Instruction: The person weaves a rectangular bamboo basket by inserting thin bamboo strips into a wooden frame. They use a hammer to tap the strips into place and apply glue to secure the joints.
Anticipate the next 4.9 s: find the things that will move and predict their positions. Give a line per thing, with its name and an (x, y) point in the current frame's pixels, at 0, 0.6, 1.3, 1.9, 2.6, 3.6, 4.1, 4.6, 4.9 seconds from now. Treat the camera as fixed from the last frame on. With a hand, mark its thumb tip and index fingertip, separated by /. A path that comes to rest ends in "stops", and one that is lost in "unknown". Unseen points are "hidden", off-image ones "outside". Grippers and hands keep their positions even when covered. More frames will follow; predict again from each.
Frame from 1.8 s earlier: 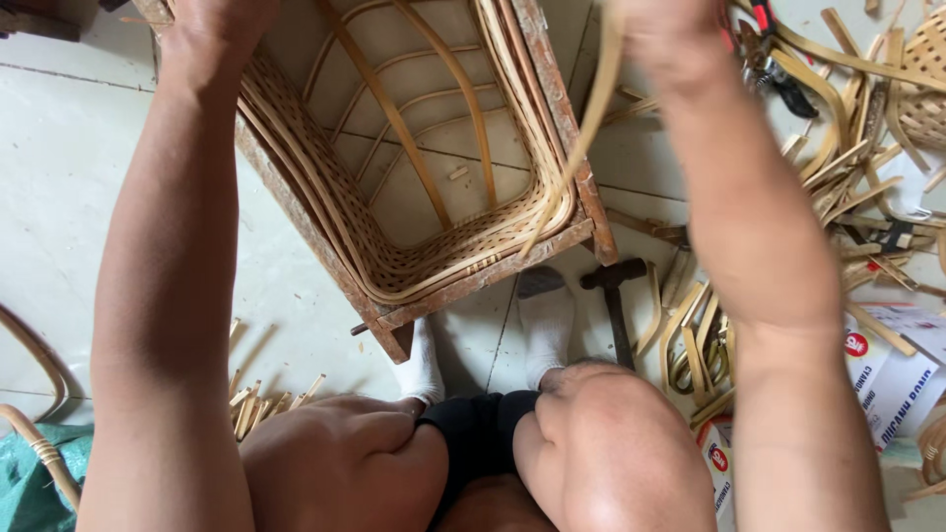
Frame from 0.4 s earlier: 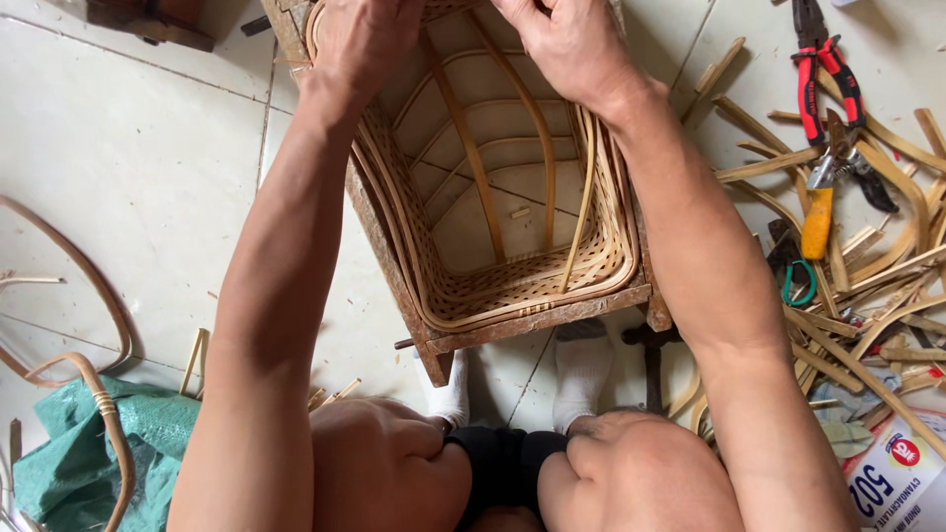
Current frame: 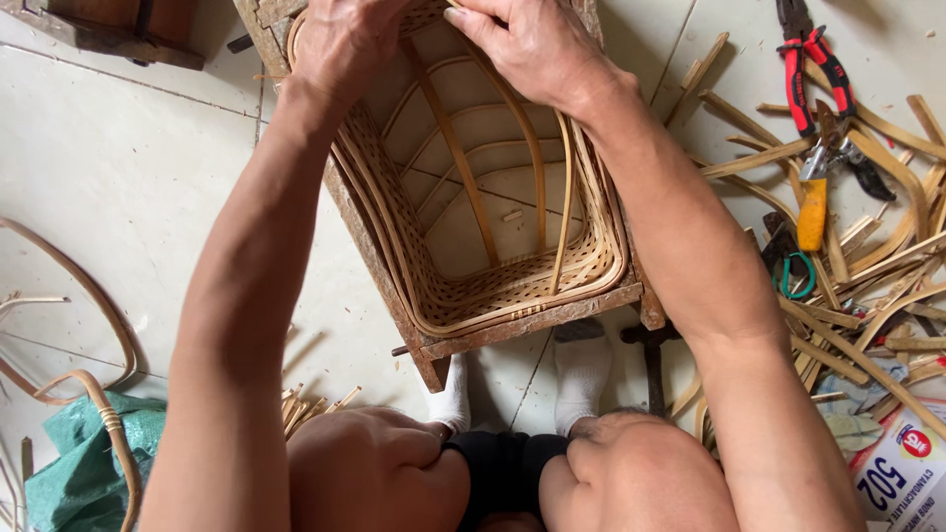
rectangular bamboo basket in wooden frame: hidden (461, 162) (392, 127) (465, 167) (493, 165) (461, 158) (434, 161) (423, 144) (415, 152)
hammer: (653, 362) (653, 362) (653, 362) (679, 360) (384, 291) (449, 134) (715, 113) (697, 337) (659, 328)
curved bamboo strip: (562, 118) (542, 108) (420, 90) stops
right hand: (458, 22)/(469, 35) (493, 62)/outside (604, 232)/(610, 191) (668, 373)/(680, 368) (395, 241)/(378, 281) (440, 119)/(442, 116) (677, 60)/(670, 95) (672, 333)/(696, 318) (654, 322)/(660, 314)

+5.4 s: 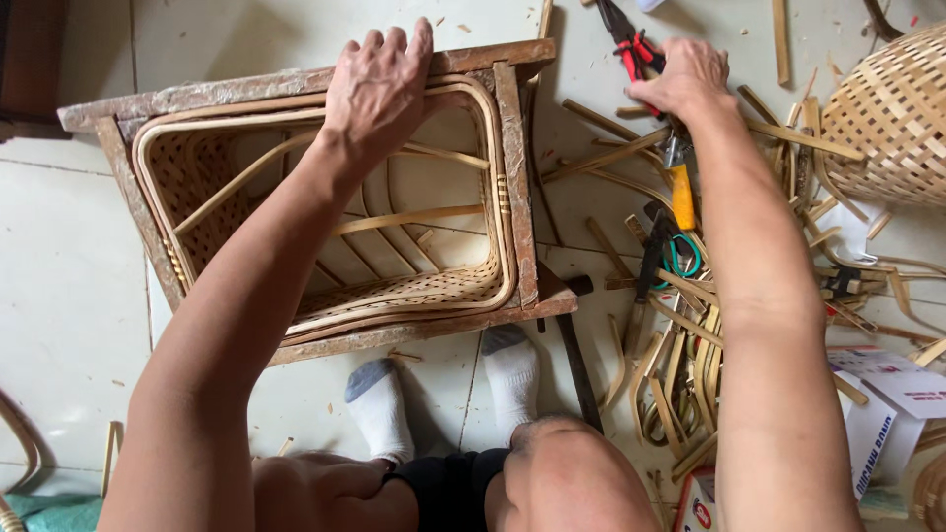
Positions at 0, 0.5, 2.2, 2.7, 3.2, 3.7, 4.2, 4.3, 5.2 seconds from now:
rectangular bamboo basket in wooden frame: (325, 207) (385, 200) (341, 187) (337, 188) (334, 189) (330, 190) (336, 216) (336, 216) (327, 254)
red and black pliers: (633, 52) (575, 197) (468, 170) (469, 175) (509, 232) (601, 193) (586, 227) stops
thin curved bamboo strip: (783, 134) (783, 134) (783, 134) (783, 134) (783, 134) (783, 134) (744, 115) (803, 135) hidden
left hand: (460, 102)/(417, 17) (482, 89)/(462, 17) (463, 84)/(456, 63) unknown
right hand: (631, 100)/(657, 75) (572, 238)/(552, 218) (468, 204)/(448, 184) (479, 208)/(459, 199) (526, 261)/(498, 244) (584, 227)/(605, 218) (803, 84)/(782, 98) (810, 77)/(796, 89) unknown

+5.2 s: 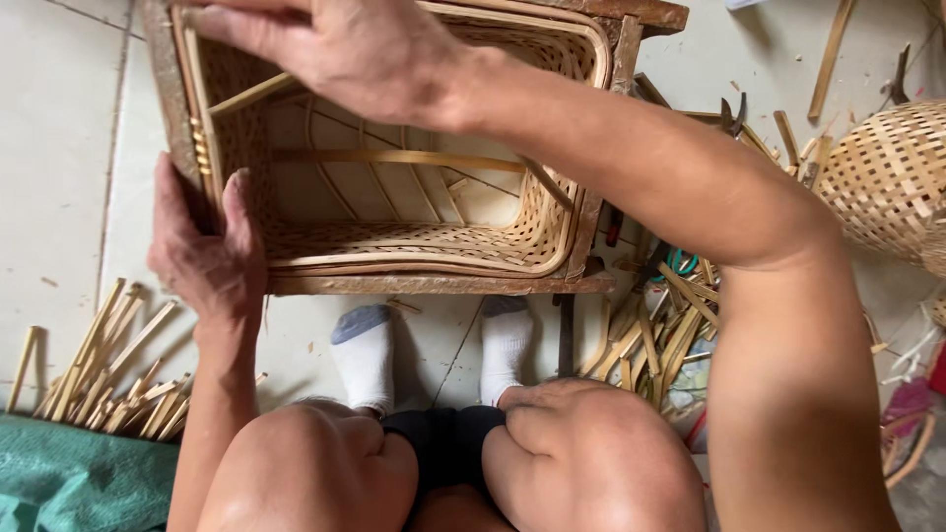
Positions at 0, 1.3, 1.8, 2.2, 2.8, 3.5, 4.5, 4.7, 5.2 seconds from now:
rectangular bamboo basket in wooden frame: (399, 140) (448, 133) (393, 111) (384, 124) (412, 126) (409, 131) (445, 138) (456, 133) (433, 125)
thin curved bamboo strip: hidden (384, 133) (460, 113) (487, 114) stops
wide curved bamboo strip: hidden hidden hidden (648, 121) (811, 93) (333, 149) (393, 163) (396, 152) (429, 151)
left hand: (229, 185)/(162, 156) (221, 181)/(201, 135) (215, 178)/(154, 141) (216, 198)/(194, 159) (252, 206)/(201, 169) (232, 224)/(167, 180) (230, 207)/(218, 173) (232, 208)/(219, 171) (259, 208)/(143, 157)

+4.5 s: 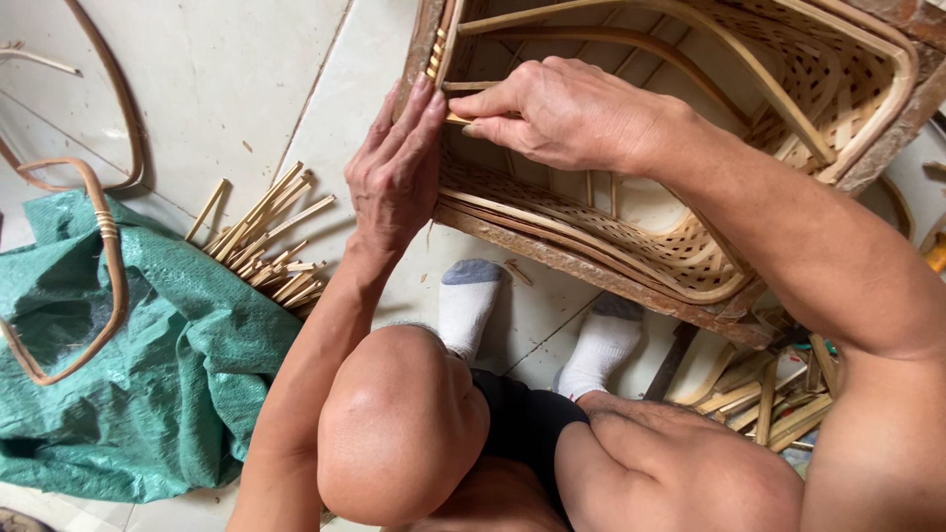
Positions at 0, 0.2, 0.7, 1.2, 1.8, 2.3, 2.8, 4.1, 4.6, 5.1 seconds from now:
rectangular bamboo basket in wooden frame: (650, 126) (663, 125) (630, 109) (607, 120) (596, 107) (595, 104) (592, 114) (665, 107) (650, 108) (654, 136)
hammer: (674, 355) (674, 355) (674, 355) (658, 338) (903, 377) outside (908, 120) outside (767, 334) (738, 383)
wide curved bamboo strip: (591, 133) (597, 123) (613, 126) (652, 127) stops
left hand: (433, 125)/(443, 90) (433, 126)/(444, 88) (445, 135)/(381, 56) (719, 49)/outside (758, 35)/outside (749, 39)/outside (739, 36)/outside (759, 110)/(781, 49) (610, 254)/(638, 208) (645, 239)/(623, 228)
right hand: (480, 129)/(460, 104) (478, 132)/(467, 107) (583, 154)/(612, 93) (639, 363)/(668, 360) (866, 370)/(849, 355) outside/(917, 134) (901, 80)/(865, 110) (934, 286)/(909, 270) (761, 345)/(781, 319) (740, 392)/(726, 399)

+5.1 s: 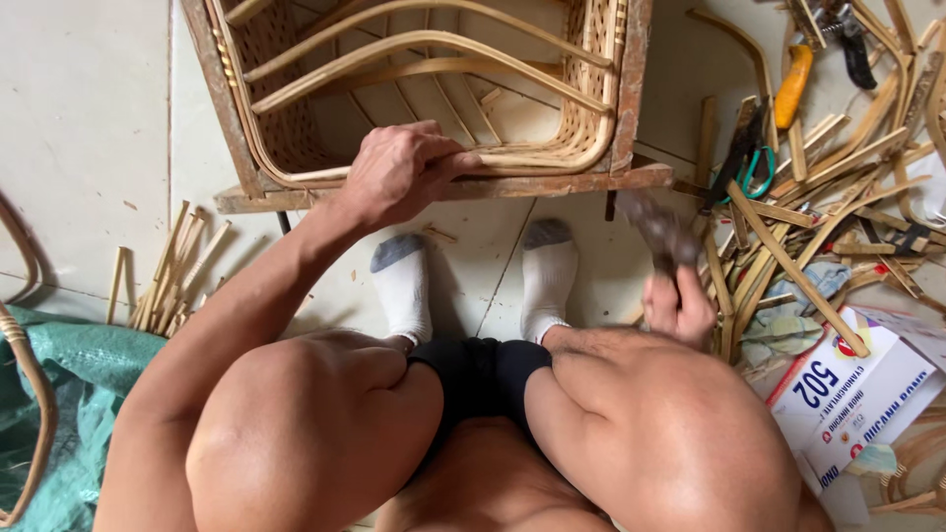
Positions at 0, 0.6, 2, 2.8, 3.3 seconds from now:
rectangular bamboo basket in wooden frame: (421, 59) (410, 82) (407, 31) (397, 58) (399, 67)
hammer: (665, 266) (620, 287) (611, 272) stops
short curved bamboo strip: hidden hidden hidden (624, 107) (586, 73)
left hand: (469, 165)/(456, 165) (460, 228)/(447, 170) (450, 196)/(450, 158) (457, 208)/(451, 175) (457, 212)/(453, 177)
right hand: (663, 275)/(655, 288) (630, 336)/(643, 335) (741, 86)/(750, 70) outside/(650, 9) outside/(591, 14)

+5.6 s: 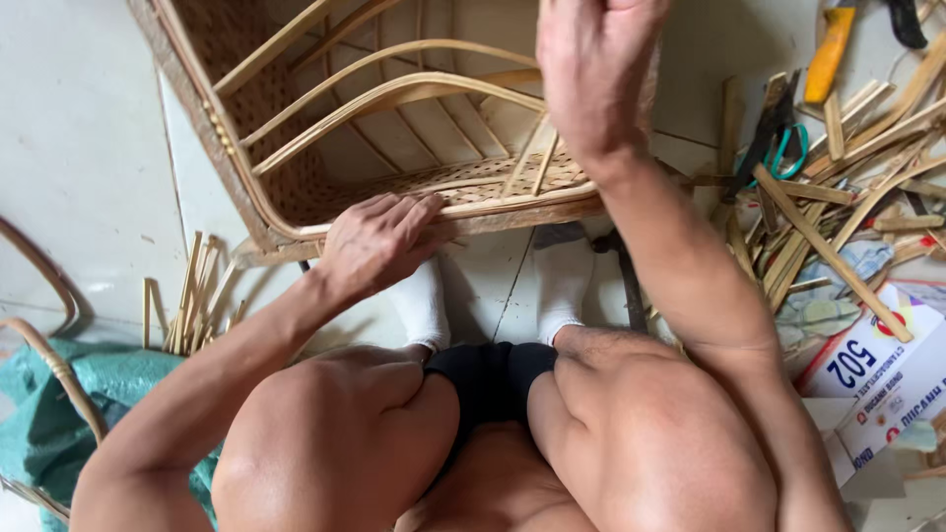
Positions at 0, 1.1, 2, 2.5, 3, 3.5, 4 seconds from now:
rectangular bamboo basket in wooden frame: (399, 96) (409, 68) (349, 33) (342, 24) (344, 45) (353, 21) (356, 14)
short dark-edged bamboo strip: (544, 111) (502, 30) (417, 8) stops
long straight bamboo strip: (831, 254) (831, 254) (831, 254) (831, 254) (799, 222) (808, 198) hidden
left hand: (440, 244)/(439, 198) outside (340, 228)/(336, 181) (354, 231)/(341, 186) (368, 242)/(350, 197) (364, 236)/(341, 185) (358, 233)/(336, 181)
right hand: outside outside outside (755, 74)/(758, 82) (691, 165)/(693, 153) (874, 131)/(855, 132) unknown

